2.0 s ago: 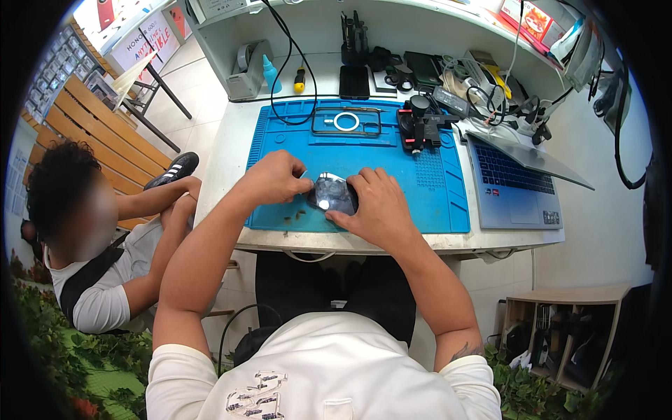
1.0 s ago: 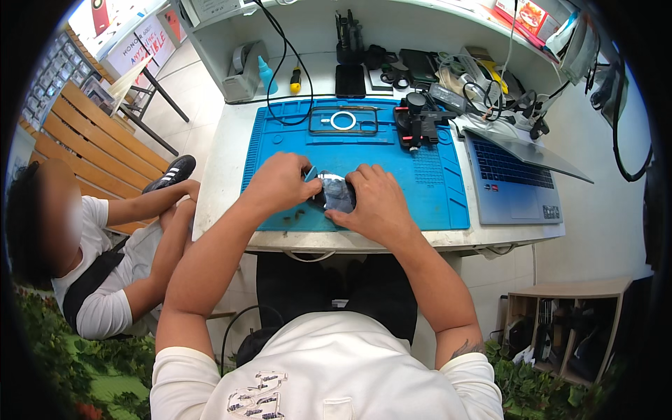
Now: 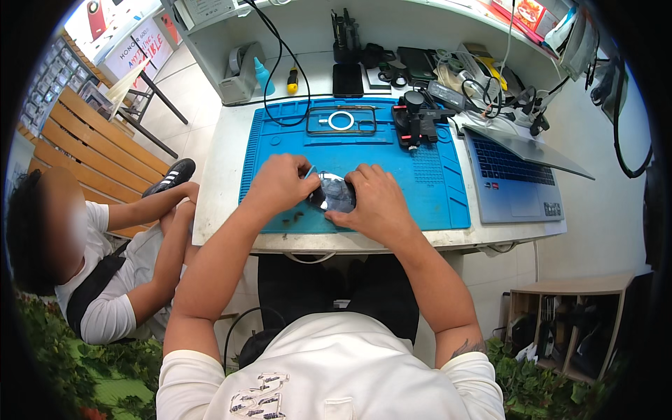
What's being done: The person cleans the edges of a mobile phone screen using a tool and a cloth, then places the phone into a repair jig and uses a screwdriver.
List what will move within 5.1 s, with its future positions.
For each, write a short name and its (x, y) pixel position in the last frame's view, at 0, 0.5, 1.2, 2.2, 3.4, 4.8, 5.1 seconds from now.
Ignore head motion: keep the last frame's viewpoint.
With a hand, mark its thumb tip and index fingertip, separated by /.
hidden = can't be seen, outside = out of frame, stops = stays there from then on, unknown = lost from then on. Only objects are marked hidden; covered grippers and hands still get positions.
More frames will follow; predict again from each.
black smartphone: (336, 193) (336, 193) (330, 191) (326, 173) (336, 166) stops
small light-blue pry blade: (309, 172) (307, 171) (306, 171) (289, 156) (304, 162) (317, 166) (311, 163)
left hand: (316, 177)/(305, 175) (312, 175)/(302, 176) (314, 177)/(306, 182) (309, 161)/(306, 159) (321, 164)/(310, 157) (329, 173)/(316, 162) (317, 170)/(311, 161)
right hand: (334, 215)/(351, 187) (334, 215)/(351, 187) (321, 216)/(341, 181) (319, 192)/(332, 150) (311, 187)/(341, 145) (314, 186)/(338, 141) (312, 186)/(333, 140)

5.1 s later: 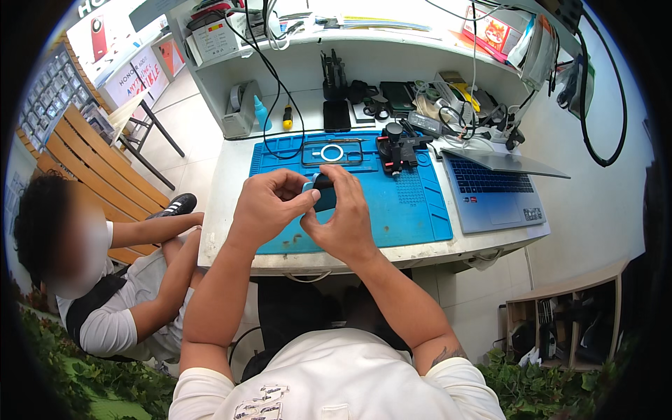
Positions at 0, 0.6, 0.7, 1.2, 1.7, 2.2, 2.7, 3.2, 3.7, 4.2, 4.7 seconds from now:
black smartphone: (326, 193) (306, 202) (305, 203) (325, 207) (341, 216) (348, 209) stops
small light-blue pry blade: (309, 187) (281, 216) (280, 215) (303, 219) (320, 230) stops
green-handled scraper: hidden hidden hidden hidden hidden hidden hidden hidden hidden (359, 100) (290, 197)
left hand: (313, 195)/(307, 187) (289, 197)/(286, 196) (286, 195)/(284, 195) (303, 202)/(303, 199) (320, 217)/(316, 212) (310, 210)/(308, 209) (334, 138)/(337, 134) (356, 110)/(361, 107) (348, 105)/(351, 103) (348, 99)/(348, 96) (294, 204)/(290, 199)
right hand: (309, 209)/(326, 169) (293, 226)/(296, 182) (293, 222)/(295, 180) (320, 229)/(309, 193) (337, 237)/(325, 205) (339, 249)/(337, 212) (356, 232)/(373, 194) (353, 236)/(367, 199) (353, 234)/(365, 204) (354, 232)/(368, 202) (354, 242)/(357, 218)

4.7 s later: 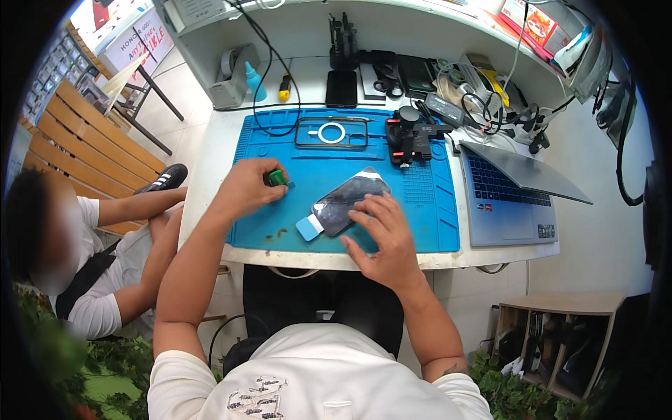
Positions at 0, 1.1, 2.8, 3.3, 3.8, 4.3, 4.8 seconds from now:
green-handled scraper: (279, 180) (310, 179) (318, 182) (310, 180) (315, 181) stops
left hand: (282, 188)/(279, 181) (320, 188)/(317, 186) (322, 195)/(319, 188) (321, 194)/(312, 187) (323, 196)/(317, 188) (325, 192)/(319, 184) (327, 192)/(322, 184)
right hand: (346, 241)/(353, 215) (330, 231)/(372, 177) (331, 229)/(377, 177) stops

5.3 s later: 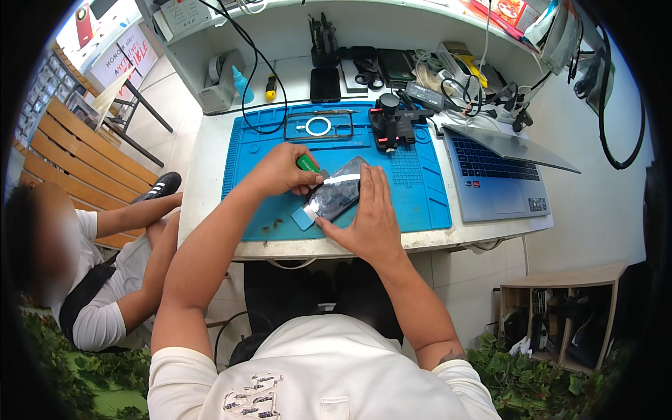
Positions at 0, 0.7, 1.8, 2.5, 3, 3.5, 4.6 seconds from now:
green-handled scraper: (311, 167) (319, 164) (313, 164) (319, 165) (326, 161) (321, 159) (320, 160)
left hand: (322, 182)/(314, 174) (327, 179)/(321, 169) (320, 179)/(317, 164) (323, 177)/(320, 161) (327, 172)/(327, 155) (327, 175)/(325, 160) (327, 175)/(324, 162)

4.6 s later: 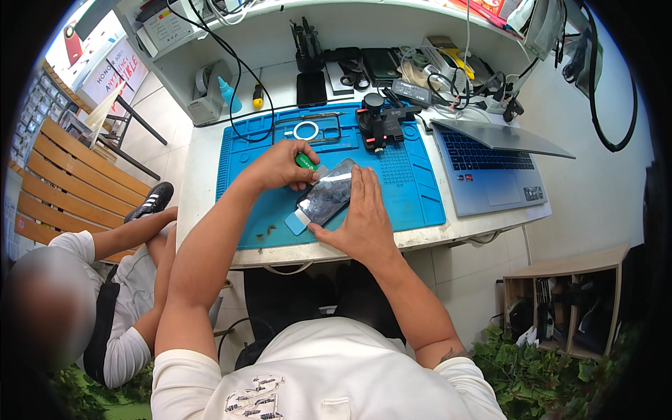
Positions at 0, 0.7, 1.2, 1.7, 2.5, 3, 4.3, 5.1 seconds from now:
green-handled scraper: (310, 164) (317, 158) (321, 160) (319, 155) (329, 152) (326, 151) (330, 149) (288, 167)
left hand: (318, 179)/(315, 166) (324, 173)/(322, 160) (326, 173)/(324, 160) (329, 169)/(324, 157) (337, 167)/(333, 153) (334, 166)/(331, 152) (338, 163)/(333, 146) (289, 179)/(279, 150)

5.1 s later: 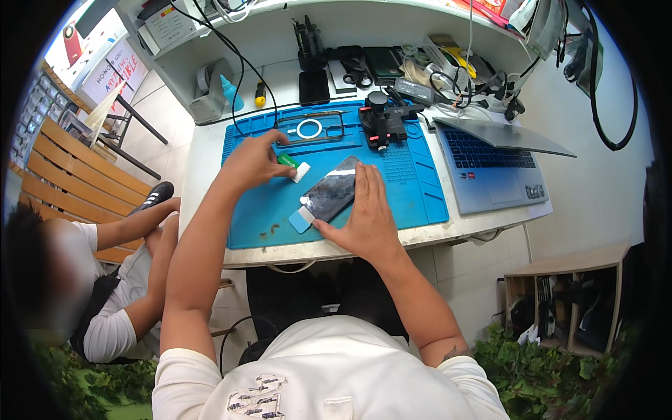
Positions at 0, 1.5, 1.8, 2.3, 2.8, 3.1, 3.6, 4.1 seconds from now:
black smartphone: (333, 191) (356, 193) (358, 188) (369, 181) (369, 181) (369, 182) (372, 185) (342, 188)
small light-blue pry blade: (301, 219) (286, 218) (284, 213) hidden hidden hidden hidden hidden
green-handled scraper: (292, 165) (294, 166) (294, 166) (294, 170) (279, 175) stops
left hand: (292, 177)/(283, 149) (301, 207)/(303, 181) (288, 230)/(293, 205) (288, 187)/(306, 158) (278, 194)/(285, 162) (284, 196)/(295, 158) (347, 197)/(372, 162) (319, 207)/(337, 167)
right hand: (321, 222)/(363, 164) (327, 232)/(387, 174) (332, 221)/(380, 177) (388, 213)/(401, 185) (392, 220)/(408, 193) (390, 218)/(406, 186) (393, 217)/(406, 182) (364, 213)/(365, 178)

